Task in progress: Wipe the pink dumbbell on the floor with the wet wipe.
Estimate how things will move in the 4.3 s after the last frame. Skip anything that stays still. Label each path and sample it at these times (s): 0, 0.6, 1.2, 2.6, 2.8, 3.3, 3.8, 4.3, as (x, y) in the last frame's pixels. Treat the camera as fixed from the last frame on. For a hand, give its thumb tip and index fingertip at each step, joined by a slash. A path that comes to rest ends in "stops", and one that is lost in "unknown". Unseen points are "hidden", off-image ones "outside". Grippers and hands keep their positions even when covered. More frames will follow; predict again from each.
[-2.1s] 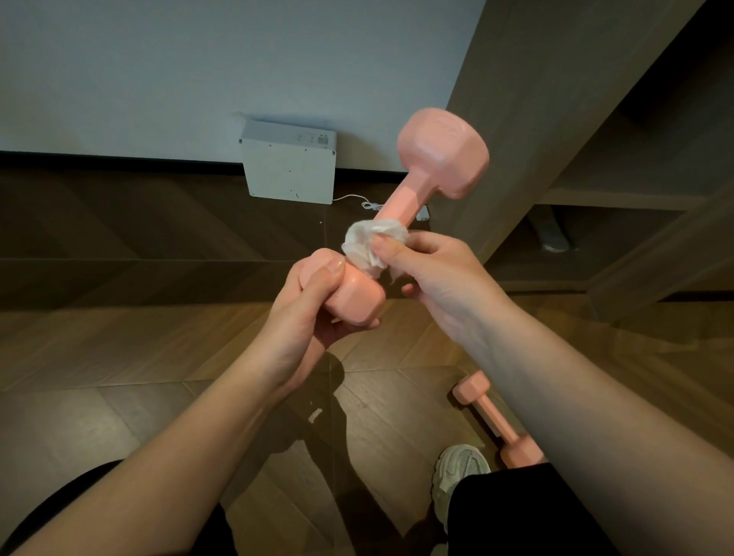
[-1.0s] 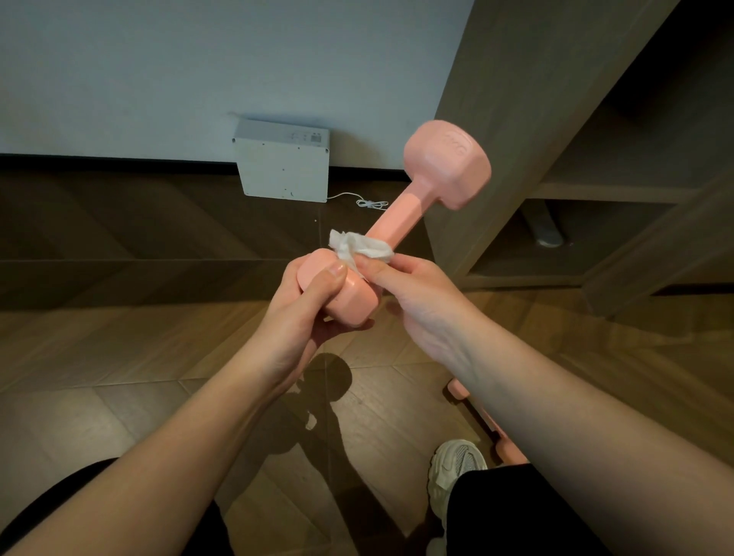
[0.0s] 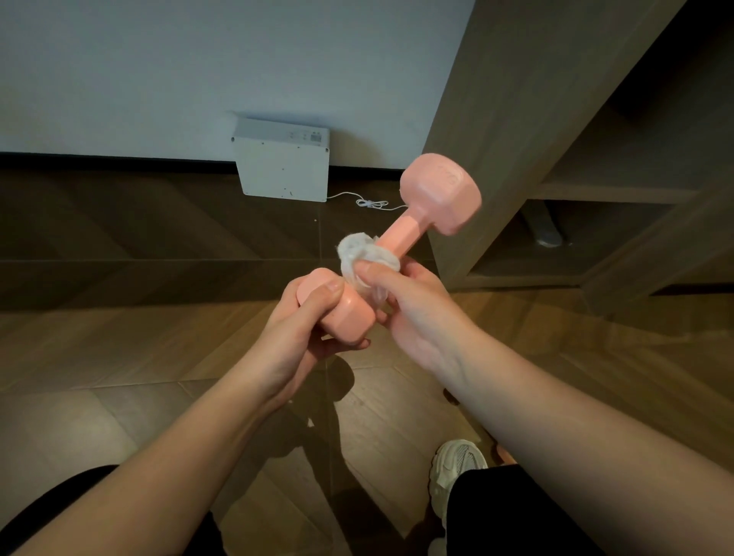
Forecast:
pink dumbbell: (388, 249) (410, 247) (401, 248) (366, 235) (358, 255) (353, 270) (355, 280) (362, 285)
white wet wipe: (365, 257) (387, 248) (358, 269) (380, 276) (398, 248) (375, 257) (381, 270) (360, 258)
left hand: (346, 284)/(342, 274) (364, 279)/(364, 278) (350, 286)/(375, 286) (320, 267)/(336, 267) (321, 278)/(319, 273) (321, 285)/(317, 286) (325, 292)/(319, 293) (330, 298)/(321, 294)
right hand: (353, 265)/(372, 248) (380, 231)/(385, 238) (344, 266)/(354, 266) (385, 256)/(371, 250) (410, 226)/(413, 212) (375, 259)/(372, 231) (397, 234)/(376, 236) (384, 261)/(353, 239)

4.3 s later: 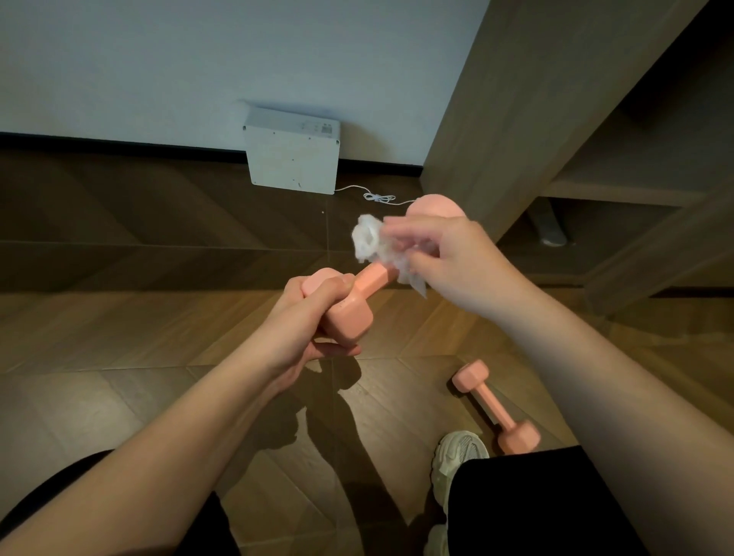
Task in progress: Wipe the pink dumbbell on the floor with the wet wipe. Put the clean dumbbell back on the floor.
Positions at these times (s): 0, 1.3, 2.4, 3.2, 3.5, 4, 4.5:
pink dumbbell: (381, 272) (377, 280) (407, 273) (427, 256) (430, 251) stops
white wet wipe: (381, 244) (382, 255) (416, 292) (426, 261) (427, 255) (424, 262) (427, 255)
left hand: (350, 282)/(339, 280) (346, 286)/(346, 290) (382, 275)/(403, 239) (396, 281)/(394, 260) (409, 289)/(407, 267) (421, 297)/(423, 271) (421, 300)/(425, 266)
right hand: (405, 248)/(375, 226) (415, 266)/(396, 258) (414, 301)/(411, 294) (428, 270)/(435, 262) (427, 258)/(431, 254) (433, 250)/(437, 248) (439, 248)/(440, 244)

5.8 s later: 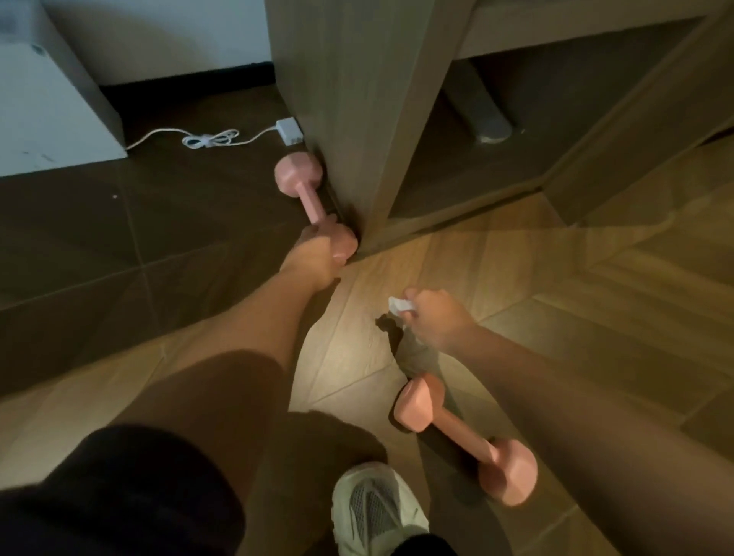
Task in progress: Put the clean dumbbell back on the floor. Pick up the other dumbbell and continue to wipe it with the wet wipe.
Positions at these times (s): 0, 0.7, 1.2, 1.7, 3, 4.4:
pink dumbbell: (463, 436) (463, 436) (463, 436) (463, 436) (441, 383) outside
white wet wipe: (400, 306) (410, 303) (431, 332) (440, 337) (461, 398) hidden
left hand: (340, 250)/(335, 238) (347, 247)/(338, 217) (343, 243)/(337, 219) (332, 239)/(319, 229) (406, 411)/(421, 321) unknown
right hand: (403, 307)/(403, 304) (415, 303)/(410, 301) (434, 335)/(429, 331) (442, 341)/(438, 336) (446, 431)/(450, 404) unknown

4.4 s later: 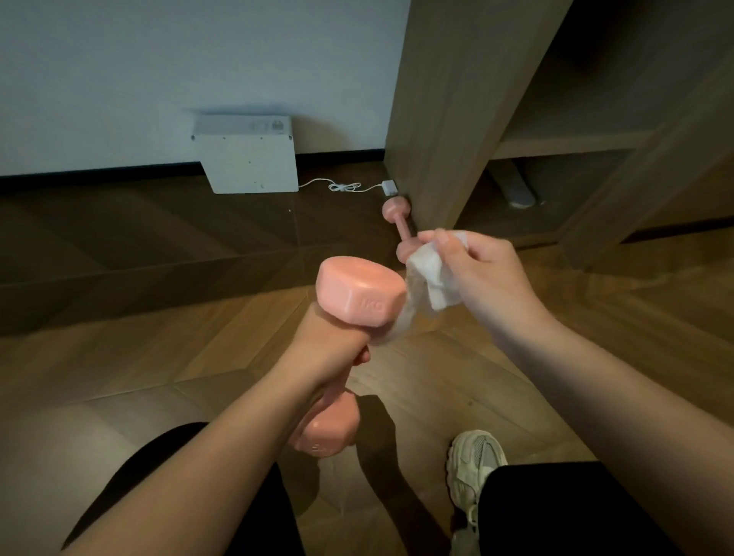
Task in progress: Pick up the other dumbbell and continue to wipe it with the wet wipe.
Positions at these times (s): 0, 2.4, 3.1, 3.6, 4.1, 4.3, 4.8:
pink dumbbell: (341, 361) (338, 360) (332, 347) (324, 337) (333, 352) (323, 338) (329, 352)
white wet wipe: (434, 275) (353, 248) (342, 260) (357, 262) (346, 286) (373, 263) (348, 255)
left hand: (401, 350)/(393, 320) (388, 326)/(374, 306) (404, 304)/(385, 281) (379, 283)/(364, 272) (398, 325)/(380, 305) (382, 293)/(365, 278) (398, 311)/(391, 280)
right hand: (440, 223)/(417, 227) (377, 263)/(353, 250) (383, 267)/(342, 260) (397, 272)/(359, 257) (376, 273)/(336, 274) (410, 278)/(372, 260) (392, 271)/(354, 258)

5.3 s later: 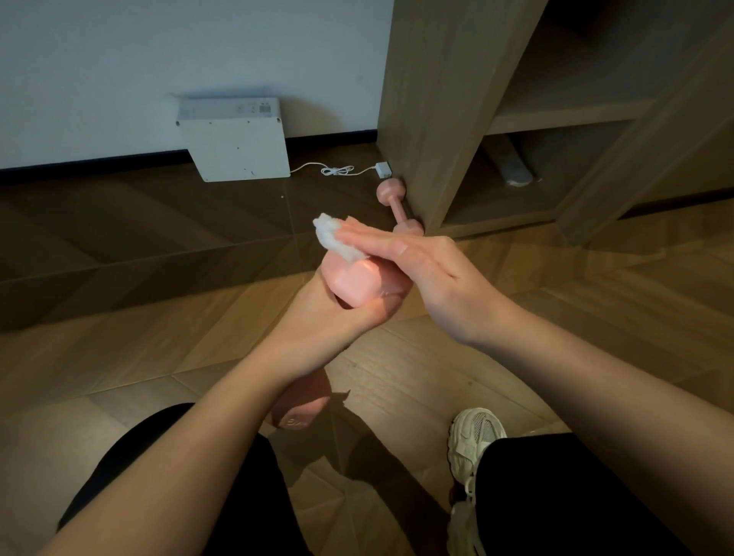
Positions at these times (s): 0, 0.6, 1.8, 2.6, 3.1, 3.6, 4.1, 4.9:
pink dumbbell: (330, 344) (301, 324) (268, 264) (256, 265) (259, 279) (264, 239) (239, 263) (253, 268)
white wet wipe: (335, 236) (378, 260) (347, 267) (324, 267) (320, 289) (357, 221) (332, 258) (324, 269)
left hand: (402, 296)/(394, 275) (368, 313)/(353, 281) (281, 221)/(268, 245) (270, 224)/(257, 246) (263, 233)/(262, 249) (248, 181)/(255, 207) (228, 205)/(219, 241) (232, 220)/(230, 241)
right hand: (386, 246)/(343, 237) (352, 321)/(352, 252) (356, 264)/(323, 248) (335, 290)/(328, 251) (320, 339)/(314, 272) (321, 301)/(337, 211) (305, 334)/(301, 235) (328, 313)/(320, 251)

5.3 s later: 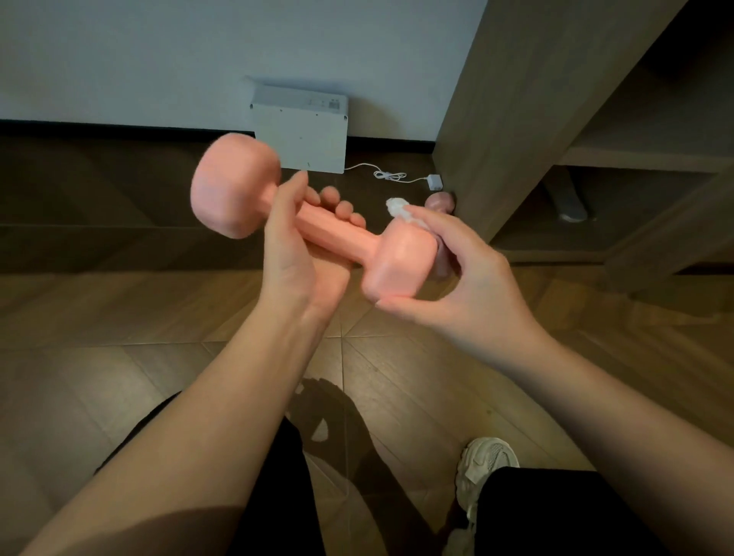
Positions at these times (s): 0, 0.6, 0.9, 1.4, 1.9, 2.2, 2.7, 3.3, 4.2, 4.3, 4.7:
pink dumbbell: (323, 227) (304, 243) (305, 251) (310, 253) (314, 235) (310, 239) (315, 248) (313, 237) (281, 235) (285, 237) (312, 250)
white wet wipe: (406, 214) (396, 250) (382, 261) (369, 249) (387, 232) (388, 233) (377, 231) (373, 223) (368, 237) (386, 244) (441, 221)
left hand: (316, 177)/(317, 199) (292, 185)/(284, 217) (297, 196)/(293, 222) (281, 193)/(293, 220) (305, 172)/(301, 209) (300, 186)/(292, 218) (309, 195)/(303, 221) (300, 180)/(303, 197) (272, 170)/(261, 205) (275, 176)/(269, 209) (313, 193)/(302, 219)
right hand: (377, 300)/(402, 207) (370, 311)/(379, 230) (385, 291)/(385, 242) (367, 313)/(371, 243) (367, 314)/(386, 224) (368, 309)/(383, 227) (380, 287)/(387, 231) (370, 313)/(381, 221) (359, 302)/(365, 229) (373, 275)/(374, 234) (447, 207)/(462, 177)

